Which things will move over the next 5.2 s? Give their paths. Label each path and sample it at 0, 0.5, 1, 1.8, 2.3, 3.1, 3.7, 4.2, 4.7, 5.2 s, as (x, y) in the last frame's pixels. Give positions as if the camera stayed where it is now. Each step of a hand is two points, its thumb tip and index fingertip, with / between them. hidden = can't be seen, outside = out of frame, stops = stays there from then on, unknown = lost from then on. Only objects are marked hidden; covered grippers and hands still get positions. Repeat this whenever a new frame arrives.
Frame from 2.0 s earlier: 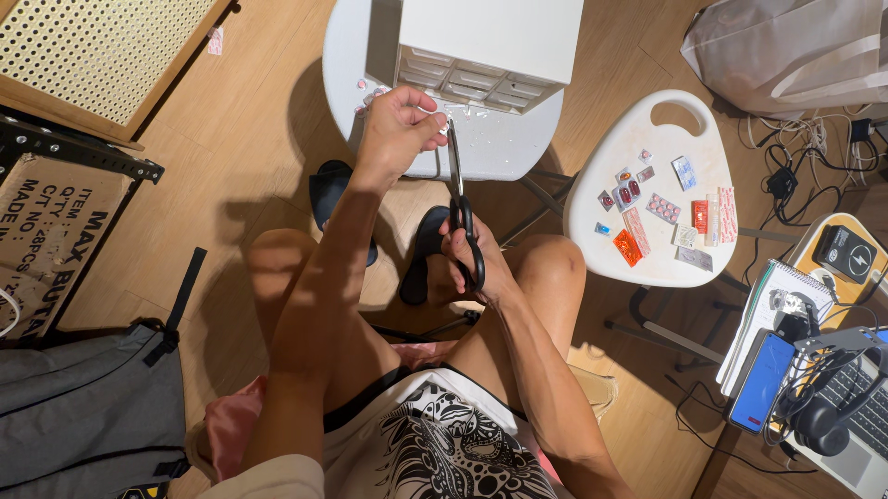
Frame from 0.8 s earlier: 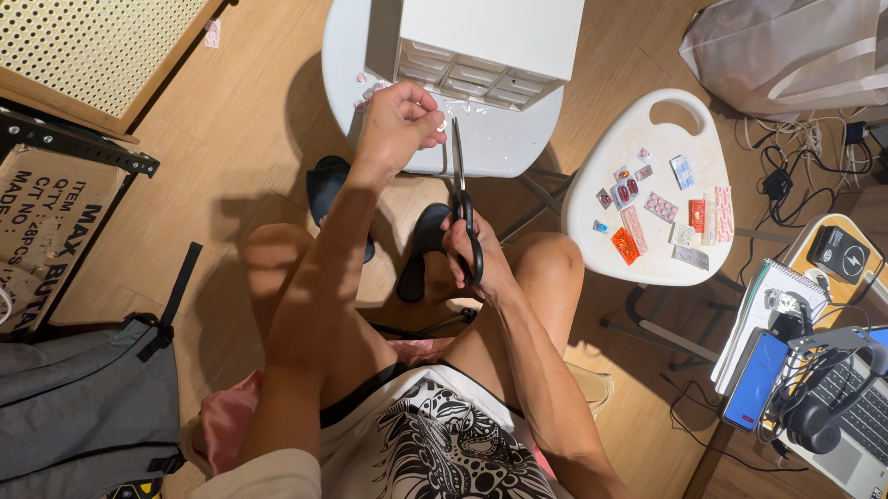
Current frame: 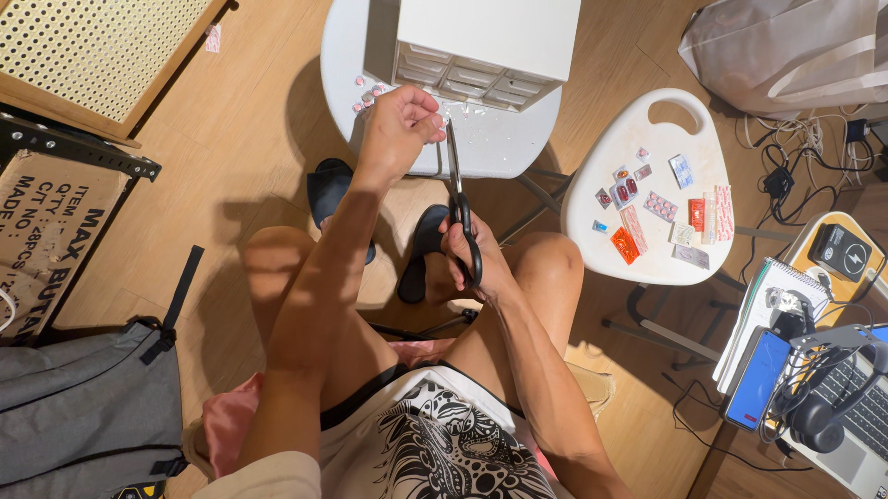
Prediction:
small single-pill blister piece: (443, 122) (444, 125) (441, 114) (446, 120) (446, 120) (448, 125) (376, 91) hidden hidden hidden
left hand: (438, 118)/(436, 111) (443, 122)/(447, 117) (443, 121)/(443, 107) (441, 121)/(442, 112) (443, 124)/(444, 115) (446, 128)/(446, 120) (376, 92)/(373, 86) (414, 111)/(416, 97) (415, 108)/(420, 100) (434, 105)/(439, 91)

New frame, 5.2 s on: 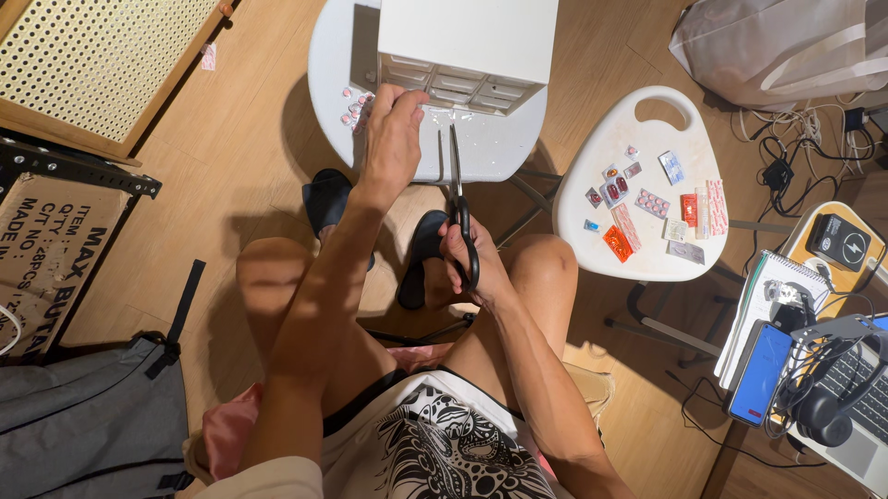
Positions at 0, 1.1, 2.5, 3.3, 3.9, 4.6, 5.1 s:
small single-pill blister piece: hidden (425, 112) (447, 116) (447, 124) (440, 134) (352, 95) hidden
left hand: (422, 111)/(426, 97) (429, 113)/(428, 104) (442, 122)/(443, 108) (440, 122)/(444, 116) (436, 125)/(440, 121) (349, 91)/(349, 84) (357, 99)/(359, 89)

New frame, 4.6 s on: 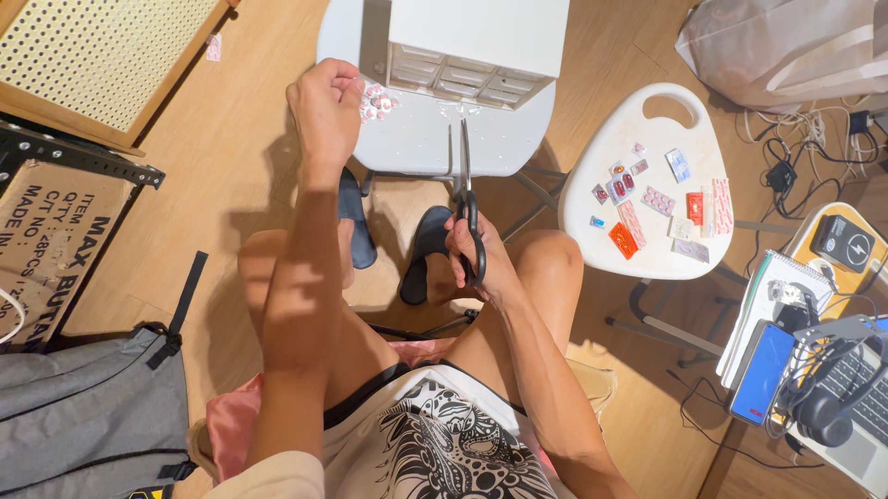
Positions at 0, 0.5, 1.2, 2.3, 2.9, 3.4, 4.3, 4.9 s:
black-handled scissors: (466, 201) (465, 208) (439, 189) (486, 205) (471, 202) (457, 202) stops
small single-pill blister piece: (638, 147) (638, 147) hidden (476, 113) (435, 118) stops
left hand: (356, 82)/(355, 75) (364, 90)/(367, 80) (643, 146)/(652, 137) (480, 120)/(467, 97) (433, 128)/(433, 112) (430, 121)/(433, 113) (434, 123)/(434, 115) (436, 126)/(436, 118)
right hand: (462, 221)/(450, 227) (446, 231)/(450, 234) (440, 239)/(440, 254) (470, 229)/(465, 233) (456, 237)/(451, 224) (440, 238)/(440, 226) (440, 230)/(441, 224) (439, 229)/(441, 227)

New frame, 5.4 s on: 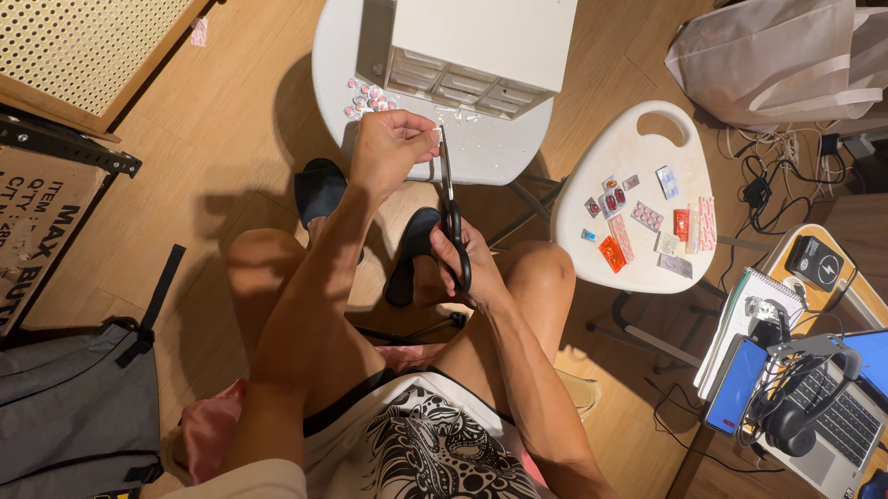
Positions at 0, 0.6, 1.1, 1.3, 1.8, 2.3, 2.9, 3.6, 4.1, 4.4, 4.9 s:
left hand: (435, 133)/(434, 129) (427, 126)/(429, 118) (430, 122)/(432, 117) (433, 125)/(434, 120) (434, 127)/(436, 123) (434, 127)/(436, 124) (422, 119)/(431, 110) (435, 126)/(436, 119) (434, 128)/(434, 122) (431, 123)/(434, 110) (436, 122)/(436, 118)

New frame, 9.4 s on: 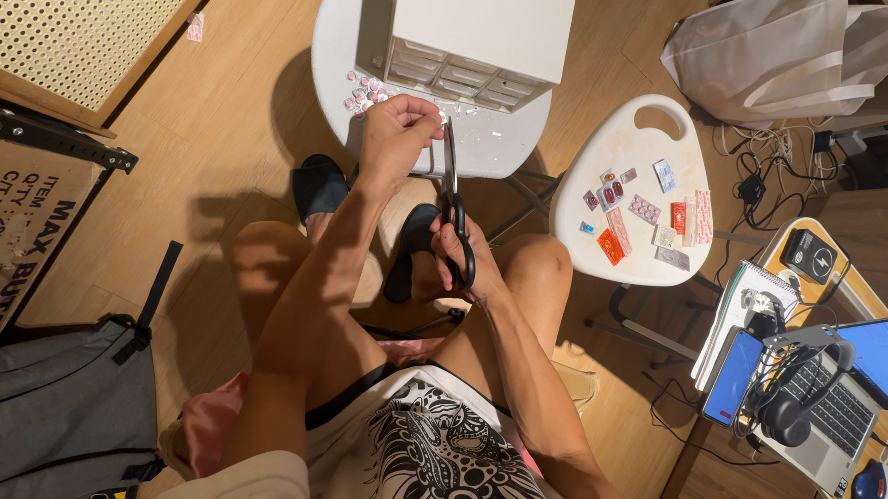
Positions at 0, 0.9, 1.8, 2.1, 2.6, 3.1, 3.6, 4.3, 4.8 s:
small single-pill blister piece: (443, 119) (445, 127) (358, 85) hidden hidden hidden hidden hidden hidden
silver blister pack of pink pills: (644, 209) (644, 209) (644, 209) (644, 209) (644, 209) (644, 209) (647, 219) (442, 113) (420, 125)
left hand: (436, 118)/(437, 114) (440, 124)/(441, 120) (354, 79)/(354, 77) (364, 78)/(366, 65) (493, 151)/(500, 131) (625, 211)/(632, 200) (640, 210)/(646, 197) (445, 115)/(440, 91) (421, 127)/(417, 111)
right hand: (448, 226)/(437, 230) (448, 226)/(438, 230) (450, 223)/(438, 230) (449, 227)/(439, 233) (437, 219)/(433, 218) (438, 216)/(434, 223) (421, 230)/(434, 237) (437, 229)/(445, 230) (433, 231)/(442, 228)

